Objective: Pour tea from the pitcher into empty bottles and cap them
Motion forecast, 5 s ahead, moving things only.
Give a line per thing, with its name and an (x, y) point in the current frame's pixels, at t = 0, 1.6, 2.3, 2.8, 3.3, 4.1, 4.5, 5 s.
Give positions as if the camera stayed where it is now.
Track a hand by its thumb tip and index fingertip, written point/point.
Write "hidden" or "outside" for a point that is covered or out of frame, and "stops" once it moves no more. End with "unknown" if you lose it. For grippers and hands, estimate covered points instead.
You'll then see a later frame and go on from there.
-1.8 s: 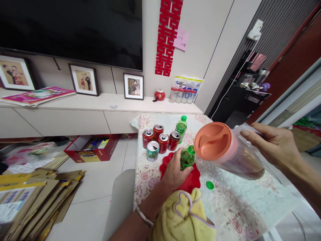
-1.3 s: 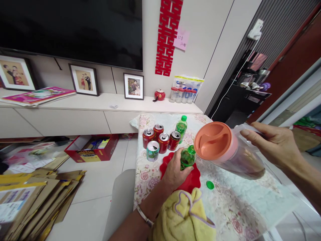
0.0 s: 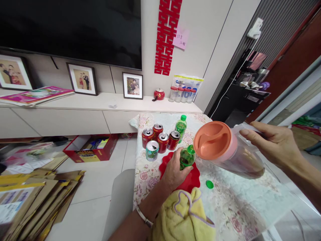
clear pitcher with orange lid: (230, 151) (228, 151) (228, 150) (228, 150) (224, 150) (228, 151) (222, 150) (220, 147)

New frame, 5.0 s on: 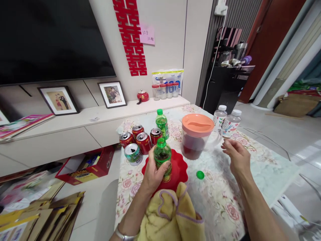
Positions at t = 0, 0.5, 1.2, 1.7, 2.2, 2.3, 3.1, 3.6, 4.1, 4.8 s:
green bottle cap: (200, 175) (200, 175) (196, 171) (191, 162) (168, 139) (166, 138) (159, 143) (159, 142) (158, 142) (167, 141)
right hand: (224, 140)/(225, 141) (203, 172)/(203, 169) (198, 175)/(196, 169) (189, 165)/(189, 158) (169, 142)/(165, 137) (167, 142)/(162, 137) (166, 144)/(158, 147) (156, 150)/(159, 142) (157, 145)/(164, 143) (159, 145)/(154, 139)

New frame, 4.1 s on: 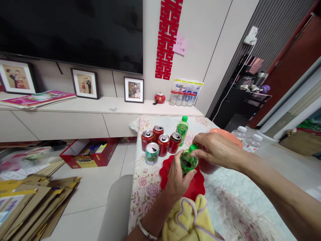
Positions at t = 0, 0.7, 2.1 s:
right hand: (191, 151)/(195, 151) (195, 152)/(187, 145) (203, 162)/(199, 158)

